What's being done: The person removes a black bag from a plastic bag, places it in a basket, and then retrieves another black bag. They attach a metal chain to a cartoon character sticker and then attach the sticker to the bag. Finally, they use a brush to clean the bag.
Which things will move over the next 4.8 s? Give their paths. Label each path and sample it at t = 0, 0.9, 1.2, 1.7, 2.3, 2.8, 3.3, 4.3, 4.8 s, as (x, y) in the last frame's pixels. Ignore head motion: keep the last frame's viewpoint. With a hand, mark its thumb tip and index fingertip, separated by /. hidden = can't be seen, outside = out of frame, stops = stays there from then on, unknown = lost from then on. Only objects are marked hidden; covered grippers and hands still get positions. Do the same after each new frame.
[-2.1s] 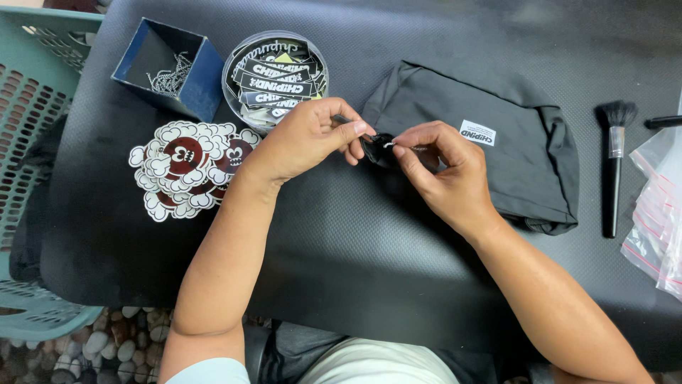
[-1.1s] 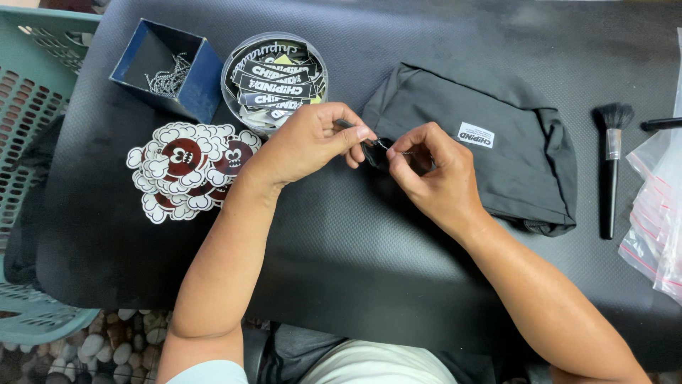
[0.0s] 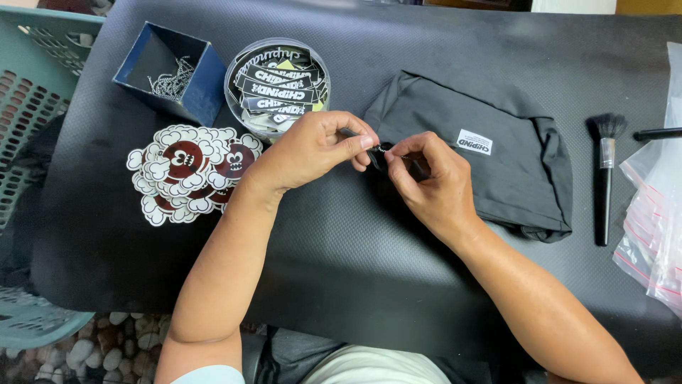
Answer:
small metal ball chain: (384, 150) (381, 149) (378, 152) (373, 159) (373, 161) (385, 153) (381, 147) (381, 167) (382, 163)
left hand: (369, 142)/(375, 141) (373, 150)/(373, 147) (370, 152)/(370, 146) (366, 162)/(367, 145) (368, 151)/(368, 138) (386, 151)/(383, 135) (377, 164)/(382, 142) (376, 151)/(378, 145) (380, 148)/(384, 143)
right hand: (392, 155)/(396, 156) (385, 153)/(390, 151) (383, 155)/(388, 152) (379, 161)/(384, 158) (381, 170)/(379, 167) (380, 154)/(383, 156) (382, 148)/(381, 151) (408, 165)/(406, 153) (400, 155)/(403, 134)

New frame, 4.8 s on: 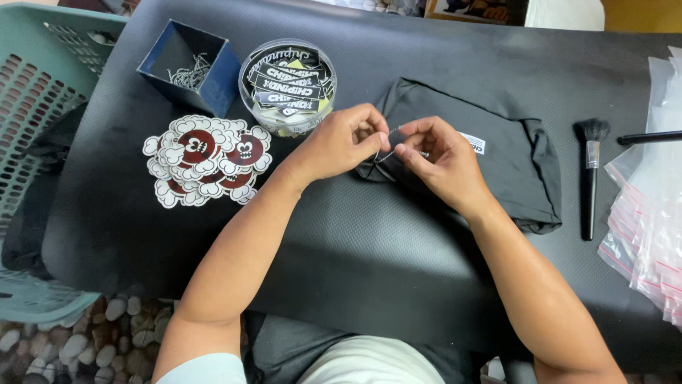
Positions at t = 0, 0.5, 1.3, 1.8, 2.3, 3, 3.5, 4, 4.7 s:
red and white cartoon skull sticker: (196, 146) (196, 146) (196, 146) (191, 146) (176, 136) (334, 122) (385, 104) (397, 112) (399, 117)
left hand: (381, 141)/(385, 137) (387, 144)/(389, 133) (222, 148)/(185, 117) (204, 158)/(174, 129) (165, 132)/(154, 121) (320, 117)/(313, 113) (381, 106)/(372, 103) (386, 115)/(382, 104) (390, 116)/(377, 128)
right hand: (399, 150)/(402, 130) (398, 141)/(402, 132) (396, 144)/(400, 144) (395, 144)/(400, 144) (394, 144)/(401, 144) (395, 149)/(397, 142) (392, 150)/(395, 144) (386, 147)/(393, 145) (381, 149)/(394, 148)

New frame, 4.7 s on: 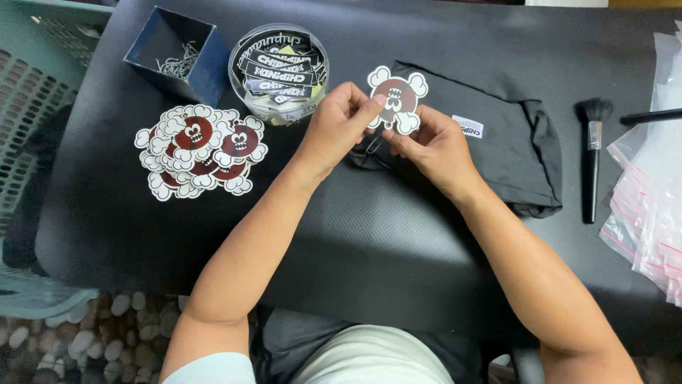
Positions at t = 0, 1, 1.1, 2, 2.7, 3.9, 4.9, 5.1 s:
small metal ball chain: (374, 145) (376, 149) (375, 150) (375, 150) (375, 150) (373, 154) (391, 122) (391, 125)
red and white cartoon skull sticker: (394, 99) (391, 100) (391, 101) (393, 103) (393, 106) (387, 106) (375, 132) (376, 133)
left hand: (385, 98)/(372, 111) (377, 97)/(378, 96) (377, 99)/(379, 96) (381, 106)/(381, 100) (377, 117)/(386, 112) (378, 120)/(376, 118) (388, 140)/(388, 121) (393, 142)/(393, 125)
right hand: (377, 133)/(391, 132) (381, 131)/(393, 133) (381, 130)/(392, 133) (378, 131)/(388, 134) (382, 132)/(391, 132) (402, 155)/(404, 145) (391, 128)/(397, 127) (392, 126)/(398, 126)

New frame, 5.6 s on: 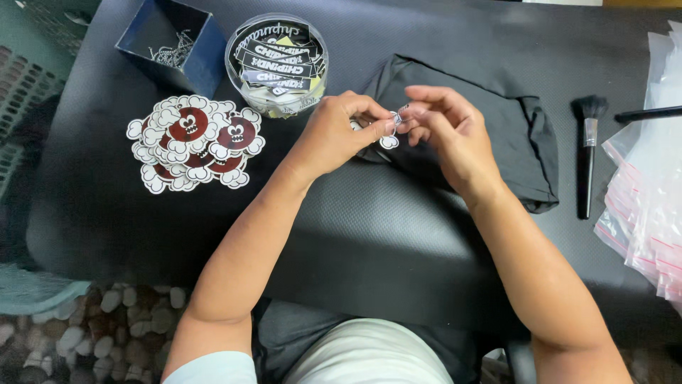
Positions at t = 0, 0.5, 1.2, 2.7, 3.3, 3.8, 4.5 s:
small metal ball chain: (399, 115) (398, 114) (397, 121) (395, 118) (398, 121) (388, 126) (391, 127)
left hand: (389, 130)/(390, 120) (389, 130)/(391, 120) (393, 135)/(395, 123) (390, 128)/(391, 124) (387, 134)/(385, 132) (376, 131)/(376, 133) (380, 133)/(379, 130)
right hand: (415, 111)/(409, 97) (406, 117)/(406, 107) (405, 121)/(404, 110) (404, 121)/(403, 119) (409, 117)/(408, 116) (401, 123)/(400, 122) (401, 121)/(400, 127)

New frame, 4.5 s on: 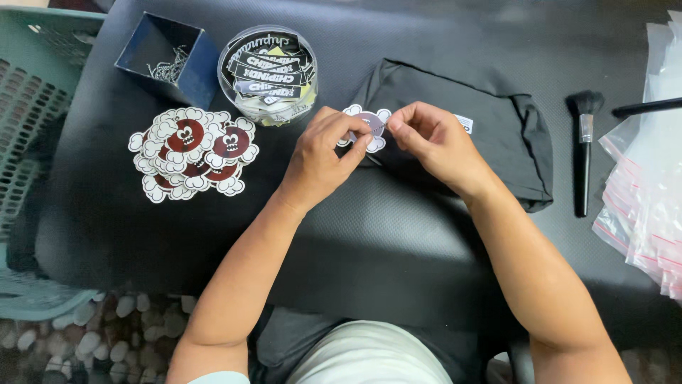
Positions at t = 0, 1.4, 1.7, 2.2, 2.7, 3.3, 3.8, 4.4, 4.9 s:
small metal ball chain: (380, 130) (373, 125) (369, 129) (367, 131) stops
left hand: (369, 137)/(368, 134) (368, 135)/(360, 137) (365, 136)/(360, 138) (370, 140)/(362, 138) (367, 135)/(361, 137) (369, 133)/(360, 133) (367, 134)/(361, 132) (365, 135)/(360, 132) (356, 124)/(354, 125)
right hand: (391, 124)/(390, 130) (380, 134)/(373, 126) (377, 137)/(370, 127) (372, 136)/(365, 127) (369, 136)/(361, 128) (368, 136)/(361, 129) (373, 135)/(372, 124) (373, 133)/(364, 126) (366, 134)/(371, 131)

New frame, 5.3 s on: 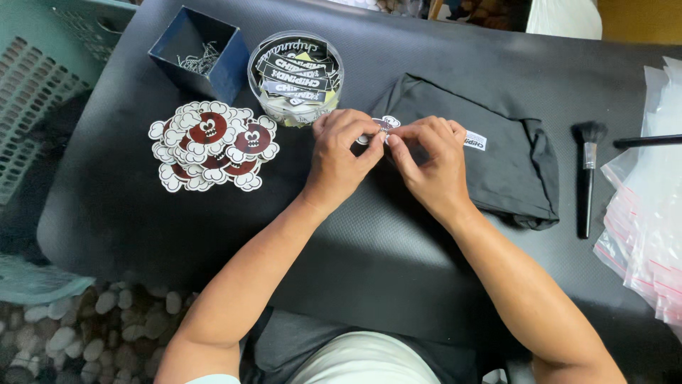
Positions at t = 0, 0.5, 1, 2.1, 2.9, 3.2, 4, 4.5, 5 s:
small metal ball chain: (386, 132) (389, 134) (388, 130) (394, 128) (401, 129) (402, 134) (405, 146) (400, 128) (397, 139)
left hand: (384, 135)/(380, 135) (389, 138)/(386, 137) (388, 136)/(383, 136) (386, 138)/(379, 141) (390, 135)/(389, 134) (388, 135)/(388, 133) (390, 138)/(393, 137) (389, 135)/(390, 134) (387, 131)/(391, 130)
right hand: (389, 137)/(390, 134) (393, 133)/(395, 135) (393, 135)/(393, 135) (406, 127)/(408, 131) (415, 126)/(416, 131) (414, 136)/(414, 138) (419, 153)/(405, 149) (402, 138)/(395, 128) (409, 149)/(399, 147)

